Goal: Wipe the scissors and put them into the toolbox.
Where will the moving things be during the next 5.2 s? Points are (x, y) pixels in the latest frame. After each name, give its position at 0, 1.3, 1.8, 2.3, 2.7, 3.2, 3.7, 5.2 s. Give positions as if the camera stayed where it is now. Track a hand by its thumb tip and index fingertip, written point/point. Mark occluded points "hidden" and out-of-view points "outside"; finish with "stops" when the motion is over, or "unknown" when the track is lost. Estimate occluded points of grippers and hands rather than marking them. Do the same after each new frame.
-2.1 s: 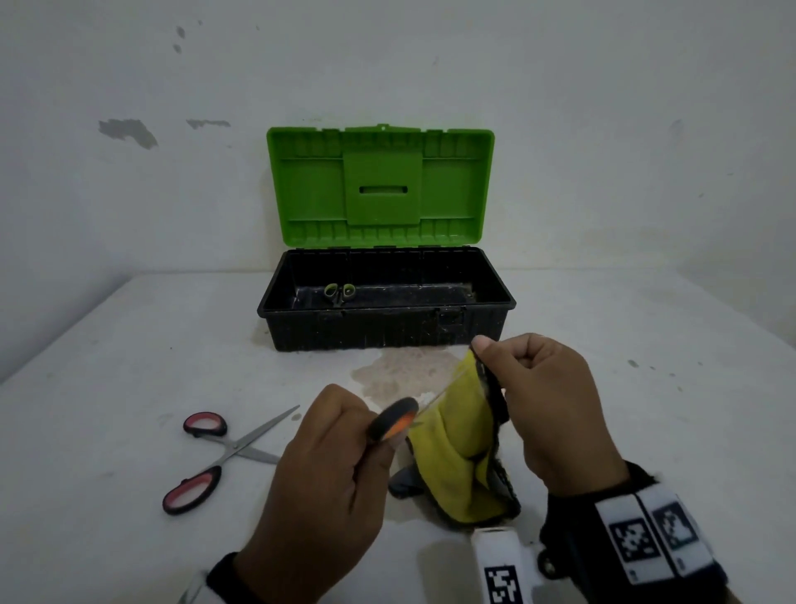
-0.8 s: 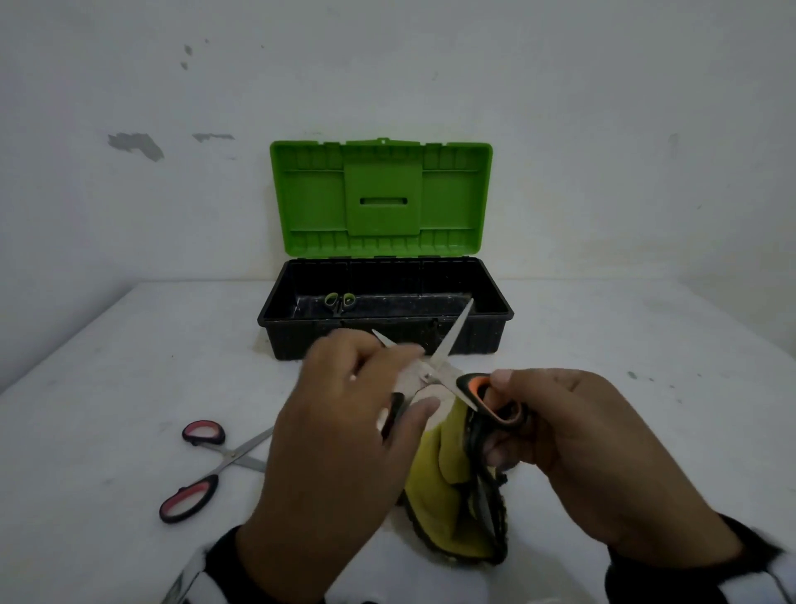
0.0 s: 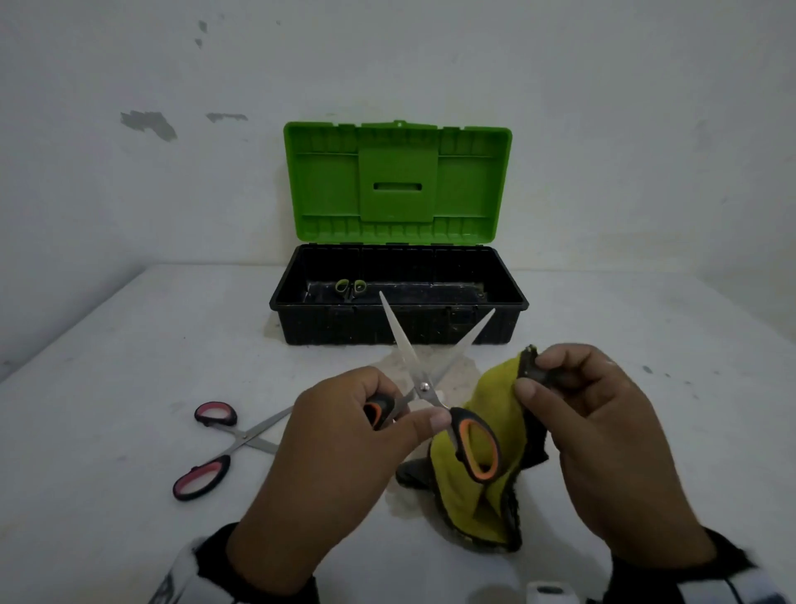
black and orange scissors: (425, 389) (428, 411) (433, 417) (428, 412) (426, 414) (424, 423) (421, 428) (416, 418)
yellow and grey cloth: (485, 461) (461, 488) (478, 469) (463, 483) (480, 461) (466, 485) (460, 498) (467, 478)
left hand: (452, 410)/(407, 426) (465, 448)/(402, 445) (471, 457)/(403, 457) (462, 447)/(405, 449) (459, 435)/(398, 449) (458, 445)/(394, 457) (453, 459)/(392, 463) (436, 431)/(383, 452)
right hand: (519, 390)/(534, 372) (452, 387)/(480, 406) (485, 363)/(506, 391) (467, 375)/(486, 401) (499, 365)/(523, 398) (457, 398)/(491, 416) (450, 411)/(487, 422) (458, 373)/(483, 409)

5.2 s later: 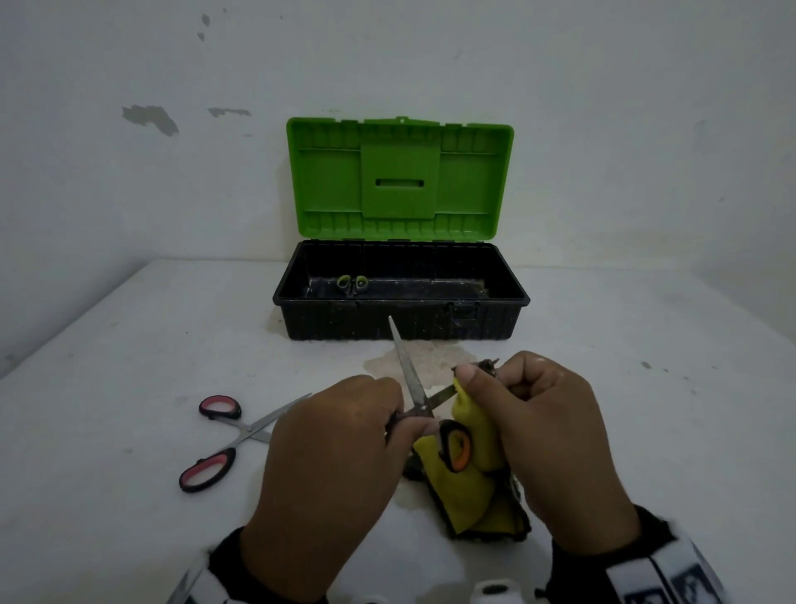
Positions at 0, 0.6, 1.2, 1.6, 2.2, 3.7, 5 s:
yellow and grey cloth: (473, 467) (486, 459) (470, 478) (486, 457) (520, 465) (481, 489) (483, 479)
left hand: (442, 421)/(390, 441) (448, 418)/(390, 445) (453, 428)/(400, 443) (458, 429)/(398, 453) (380, 401)/(384, 392) (390, 363)/(426, 392) (397, 364)/(411, 408)
right hand: (463, 365)/(488, 400) (487, 351)/(511, 392) (445, 397)/(469, 412) (497, 347)/(514, 382) (573, 367)/(582, 401) (438, 414)/(469, 423) (454, 381)/(478, 404)

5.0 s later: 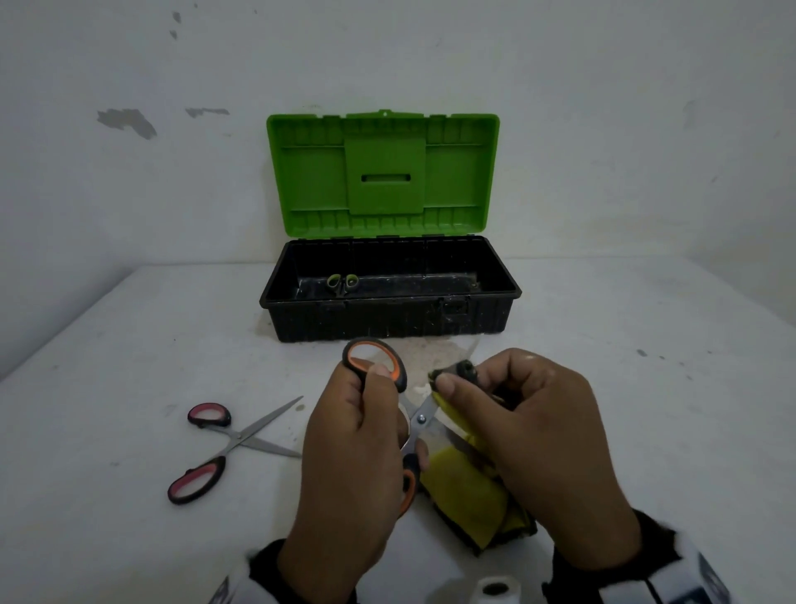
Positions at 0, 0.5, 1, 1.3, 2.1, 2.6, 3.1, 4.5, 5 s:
black and orange scissors: (420, 418) (429, 425) (432, 428) (426, 416) (418, 397) (422, 401) (393, 399) (392, 411) (395, 414)
yellow and grey cloth: (473, 479) (488, 465) (495, 453) (477, 480) (464, 467) (471, 455) (489, 437) (458, 473) (465, 463)
left hand: (382, 365)/(398, 409) (390, 361)/(397, 417) (389, 375)/(400, 424) (390, 363)/(410, 399) (403, 375)/(411, 399) (402, 371)/(409, 397) (358, 330)/(378, 371) (374, 345)/(381, 378) (373, 347)/(380, 394)
right hand: (441, 380)/(466, 402) (477, 354)/(499, 388) (506, 333)/(520, 370) (448, 393)/(472, 411) (438, 370)/(466, 399) (464, 338)/(491, 375) (503, 312)/(519, 353) (415, 391)/(442, 414) (447, 366)/(464, 402)

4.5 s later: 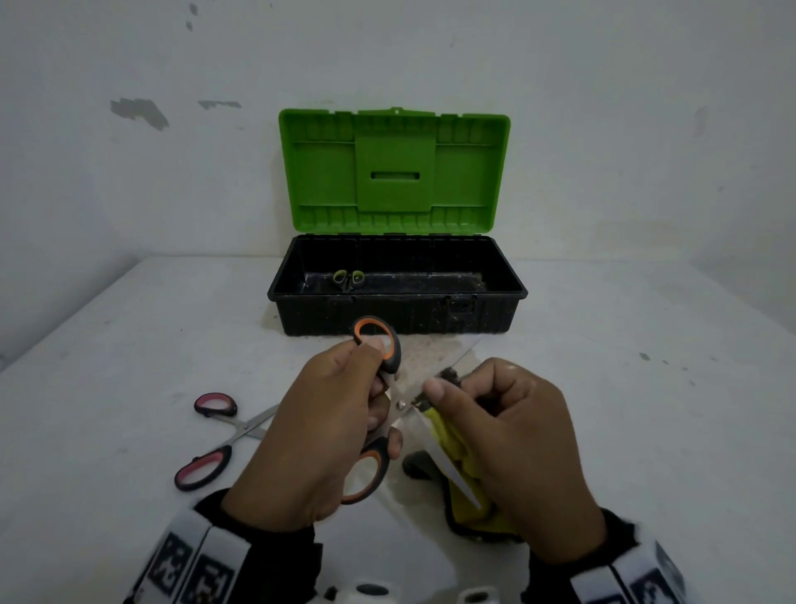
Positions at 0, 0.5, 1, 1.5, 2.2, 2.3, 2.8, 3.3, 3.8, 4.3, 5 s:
black and orange scissors: (402, 405) (404, 407) (417, 424) (411, 418) (427, 422) (422, 421) (412, 428) (389, 417) (407, 394) (421, 405) (426, 407)
yellow and grey cloth: (466, 467) (472, 458) (497, 411) (458, 450) (467, 452) (473, 449) (465, 455) (482, 441) (475, 431) (457, 463) (472, 471)
left hand: (385, 340)/(391, 372) (384, 342)/(390, 388) (404, 359)/(405, 403) (400, 354)/(412, 387) (412, 361)/(430, 392) (402, 366)/(421, 388) (399, 366)/(408, 401) (361, 353)/(385, 375) (359, 347)/(393, 361) (377, 356)/(408, 375) (375, 356)/(410, 375)
right hand: (426, 385)/(452, 409) (458, 362)/(474, 398) (560, 297)/(558, 313) (442, 427)/(462, 451) (450, 420)/(449, 431) (466, 416)/(460, 428) (429, 424)/(431, 439) (493, 382)/(492, 409) (486, 356)/(471, 380) (427, 409)/(446, 409) (440, 414)/(462, 423)

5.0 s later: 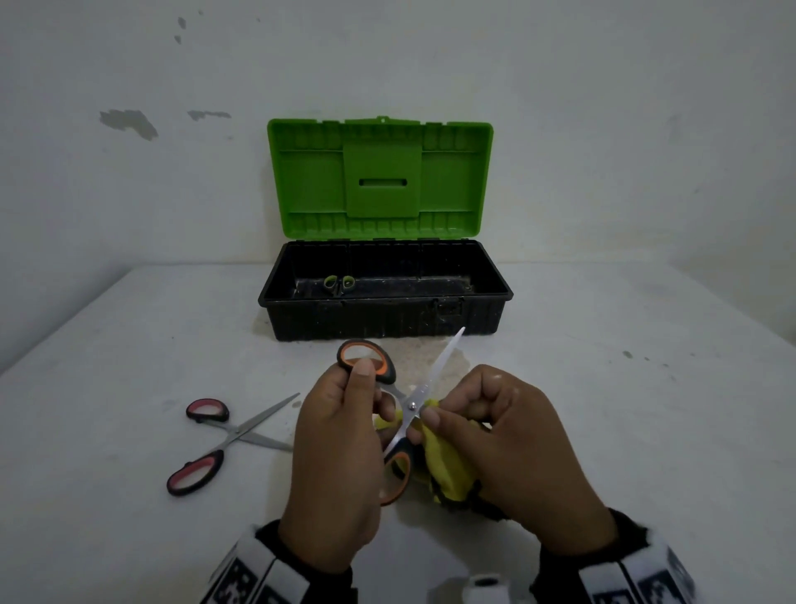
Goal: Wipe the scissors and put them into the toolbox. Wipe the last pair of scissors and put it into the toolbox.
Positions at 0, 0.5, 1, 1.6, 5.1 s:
black and orange scissors: (412, 405) (374, 377) (370, 340) (403, 337) hidden
yellow and grey cloth: (450, 461) (460, 449) (484, 427) stops
left hand: (362, 357)/(396, 375) (312, 343)/(346, 358) (310, 332)/(337, 336) (361, 363)/(379, 364) unknown
right hand: (425, 412)/(446, 420) (460, 391)/(482, 400) (466, 356)/(475, 359) (431, 373)/(423, 402) unknown

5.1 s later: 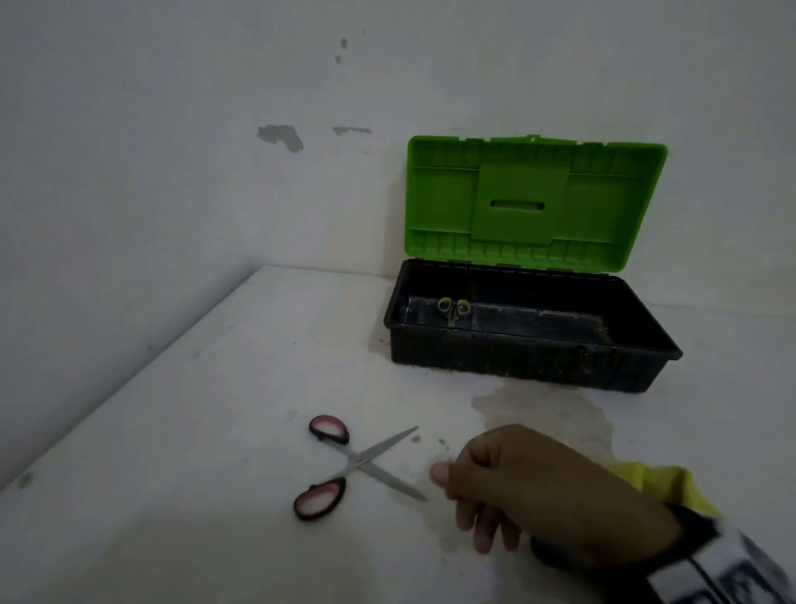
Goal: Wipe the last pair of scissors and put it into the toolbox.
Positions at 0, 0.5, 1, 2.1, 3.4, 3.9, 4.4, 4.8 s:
black and red scissors: (357, 461) hidden hidden hidden (577, 463) (599, 480) (624, 504) (624, 506)
yellow and grey cloth: (647, 492) (647, 492) (647, 492) (647, 492) (660, 546) (670, 565) (659, 553) (657, 554)

